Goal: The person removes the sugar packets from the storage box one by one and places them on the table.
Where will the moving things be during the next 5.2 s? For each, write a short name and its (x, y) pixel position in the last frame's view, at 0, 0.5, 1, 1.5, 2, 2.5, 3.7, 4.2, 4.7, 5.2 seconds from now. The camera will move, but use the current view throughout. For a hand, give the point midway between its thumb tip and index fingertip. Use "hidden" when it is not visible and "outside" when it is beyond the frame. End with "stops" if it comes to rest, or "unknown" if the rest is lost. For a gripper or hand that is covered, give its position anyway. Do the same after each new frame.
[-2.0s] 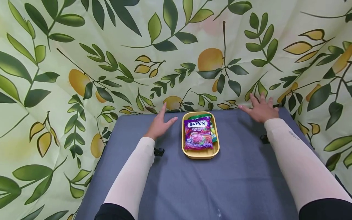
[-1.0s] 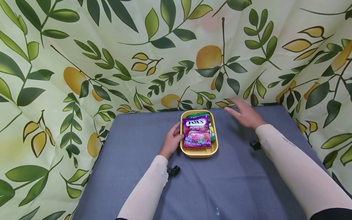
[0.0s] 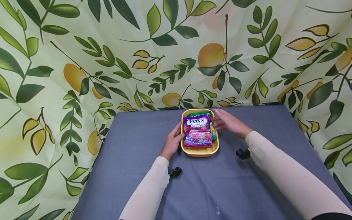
purple Fox's Berries candy packet: (197, 130) (197, 130) (197, 130) (197, 130) (197, 129) (200, 127) (222, 116) (232, 115) (231, 120) (229, 122)
right hand: (215, 110) (206, 115) (199, 123) (199, 125) (200, 123) (204, 119) (229, 109) (240, 107) (237, 113) (235, 115)

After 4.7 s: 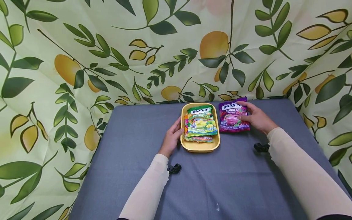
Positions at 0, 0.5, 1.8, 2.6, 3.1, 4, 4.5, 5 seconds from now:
right hand: (241, 108) (238, 110) (256, 112) (258, 110) (247, 109) (223, 108) (210, 111) (203, 111)

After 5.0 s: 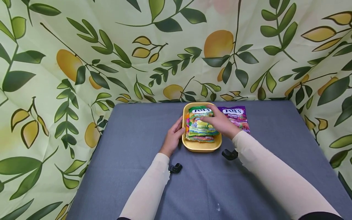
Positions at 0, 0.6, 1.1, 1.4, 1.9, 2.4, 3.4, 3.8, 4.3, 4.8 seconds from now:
green Fox's Spring Tea candy packet: (202, 121) (200, 122) (200, 124) (199, 123) (199, 124) (199, 124) (200, 122) (203, 120) (212, 119) (224, 117)
right hand: (205, 110) (204, 113) (205, 111) (205, 110) (203, 115) (203, 117) (205, 114) (208, 111) (218, 110) (232, 108)

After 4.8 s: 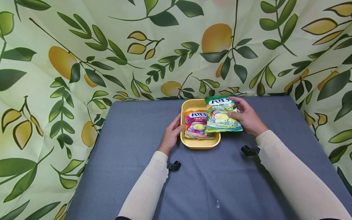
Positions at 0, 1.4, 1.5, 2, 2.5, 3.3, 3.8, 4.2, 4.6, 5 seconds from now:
green Fox's Spring Tea candy packet: (223, 114) (264, 115) (265, 115) (265, 116) stops
right hand: (231, 105) (273, 106) (274, 106) (273, 104) (273, 106) (281, 110) (292, 109) (289, 106) (274, 106) (258, 106)

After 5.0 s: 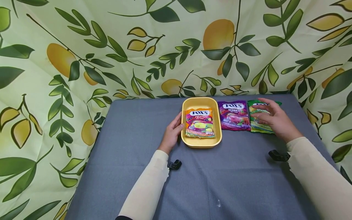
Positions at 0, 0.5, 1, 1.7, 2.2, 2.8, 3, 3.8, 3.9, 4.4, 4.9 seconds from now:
right hand: (260, 104) (234, 108) (217, 112) (202, 115) (202, 115) (200, 116) (199, 118) (200, 117) (201, 117) (203, 115) (206, 112)

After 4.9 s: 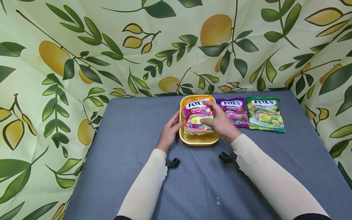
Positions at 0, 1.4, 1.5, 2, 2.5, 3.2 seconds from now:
orange Fox's Fruits candy packet: (199, 116) (239, 124) (241, 127) (239, 141) (238, 144) (240, 146)
right hand: (204, 110) (248, 119) (251, 121) (248, 134) (246, 138) (250, 139)

